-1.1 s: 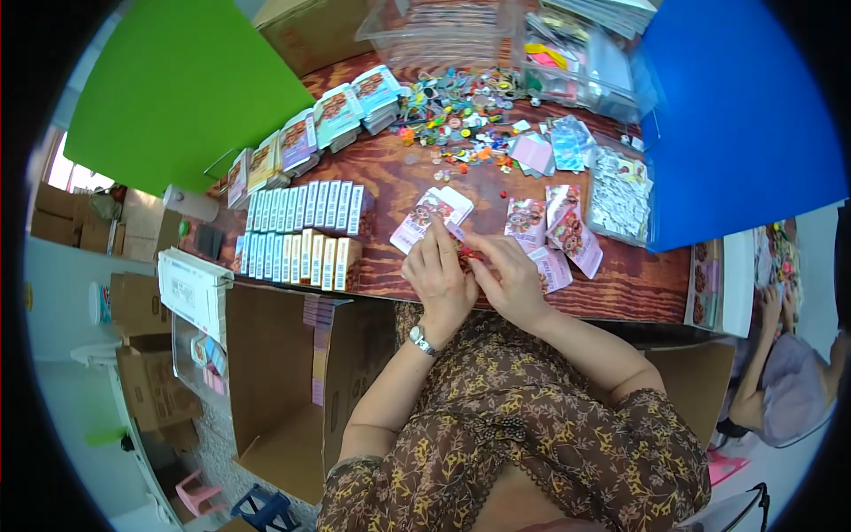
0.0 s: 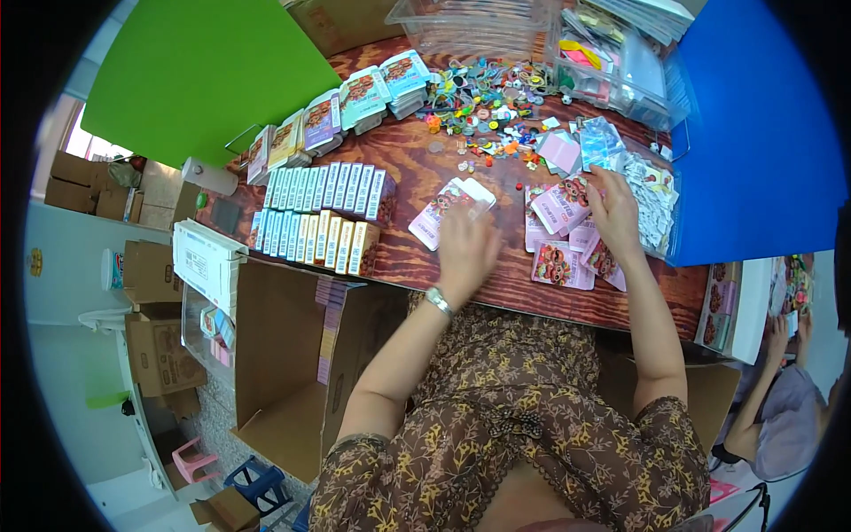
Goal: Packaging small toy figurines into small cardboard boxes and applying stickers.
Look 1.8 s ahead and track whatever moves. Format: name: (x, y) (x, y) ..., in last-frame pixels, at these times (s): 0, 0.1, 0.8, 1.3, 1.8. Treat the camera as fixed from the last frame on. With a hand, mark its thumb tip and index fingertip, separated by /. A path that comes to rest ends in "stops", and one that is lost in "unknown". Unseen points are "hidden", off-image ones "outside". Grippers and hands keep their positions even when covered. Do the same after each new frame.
pink printed cardboard box: (445, 210) (462, 205) (476, 213) (497, 229) (480, 234)
left hand: (502, 236)/(488, 208) (478, 221)/(447, 183) (491, 233)/(453, 193) (497, 248)/(483, 214) (493, 249)/(464, 206)
right hand: (590, 187)/(592, 168) (583, 189)/(587, 170) (504, 237)/(499, 215) (524, 218)/(514, 208) (502, 238)/(499, 224)

